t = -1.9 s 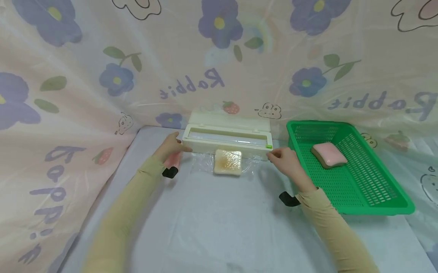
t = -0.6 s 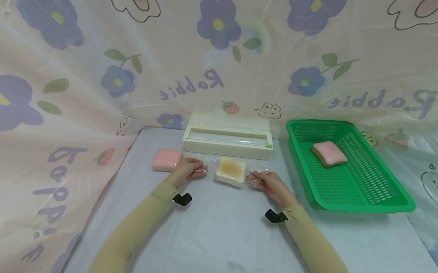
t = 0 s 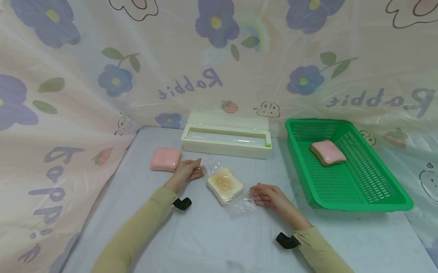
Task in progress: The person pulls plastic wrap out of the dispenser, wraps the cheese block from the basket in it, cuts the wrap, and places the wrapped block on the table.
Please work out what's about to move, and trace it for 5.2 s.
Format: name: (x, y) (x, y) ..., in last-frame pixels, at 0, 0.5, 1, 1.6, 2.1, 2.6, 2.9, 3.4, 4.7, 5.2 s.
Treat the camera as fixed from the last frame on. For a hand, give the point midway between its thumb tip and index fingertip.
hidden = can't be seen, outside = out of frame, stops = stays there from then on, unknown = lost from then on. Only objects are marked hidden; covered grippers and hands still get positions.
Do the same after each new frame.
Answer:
left hand: (202, 163) (208, 182) (215, 180) (219, 178) stops
right hand: (255, 189) (248, 171) (244, 183) (244, 204) (230, 211) (230, 205) (229, 193) (231, 186) (227, 207) unknown

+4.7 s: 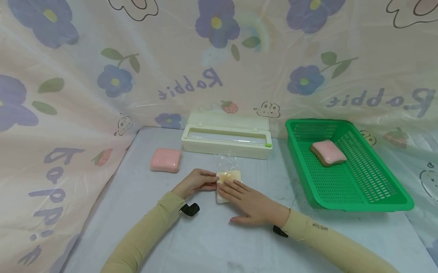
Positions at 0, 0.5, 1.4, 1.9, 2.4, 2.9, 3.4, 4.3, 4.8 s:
left hand: (220, 179) (220, 178) (217, 169) (217, 176) (226, 192) (237, 157) (228, 162) (217, 173) (222, 175)

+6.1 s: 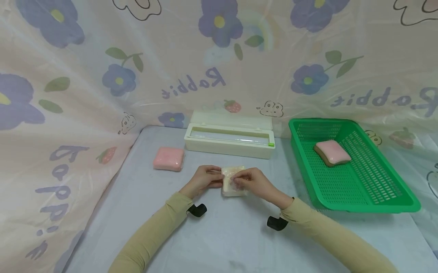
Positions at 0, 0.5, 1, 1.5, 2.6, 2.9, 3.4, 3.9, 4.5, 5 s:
white toast-like block in plastic wrap: (234, 181) (235, 182) (235, 182) (234, 181) (235, 181) (231, 177) (228, 176) (193, 182) (164, 181) (162, 180)
left hand: (225, 174) (225, 175) (225, 174) (225, 174) (224, 172) (220, 171) (224, 179) (185, 186) (155, 183) (150, 180)
right hand: (235, 182) (235, 178) (240, 177) (231, 199) (230, 191) (235, 179) (237, 169) (211, 180) (179, 183) (175, 182)

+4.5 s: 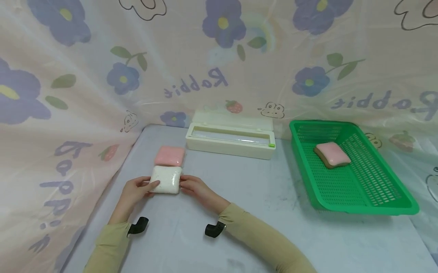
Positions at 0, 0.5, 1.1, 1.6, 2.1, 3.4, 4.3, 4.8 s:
left hand: (156, 181) (152, 178) (166, 157) (193, 138) (204, 134) (203, 135) (202, 133) (203, 129)
right hand: (180, 181) (176, 181) (211, 171) (257, 141) (267, 140) (264, 140) (262, 140) (264, 137)

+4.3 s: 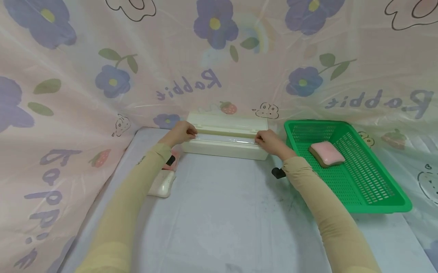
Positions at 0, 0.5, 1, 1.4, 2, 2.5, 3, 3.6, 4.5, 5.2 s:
clear plastic wrap sheet: (226, 139) (226, 138) (226, 137) (226, 136) (226, 135) (225, 132) (225, 128) (226, 121) (221, 165) (221, 183)
left hand: (197, 135) (198, 131) (194, 130) (192, 127) (190, 126) (187, 117) (184, 110) (179, 97) (165, 173) (183, 217)
right hand: (258, 141) (259, 138) (259, 133) (262, 130) (264, 127) (268, 122) (277, 115) (283, 107) (278, 173) (260, 231)

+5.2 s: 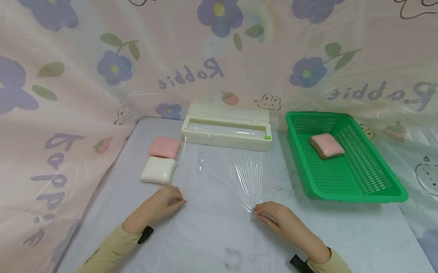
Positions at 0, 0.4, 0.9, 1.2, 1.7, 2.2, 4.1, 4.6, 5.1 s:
pink block with brown crust: (327, 146) (327, 146) (327, 146) (327, 146) (327, 146) (327, 146) hidden (328, 142) (339, 122)
left hand: (185, 206) (184, 199) (177, 201) (176, 203) (176, 207) stops
right hand: (260, 219) (257, 221) (259, 226) (264, 229) (282, 217) (342, 149) unknown

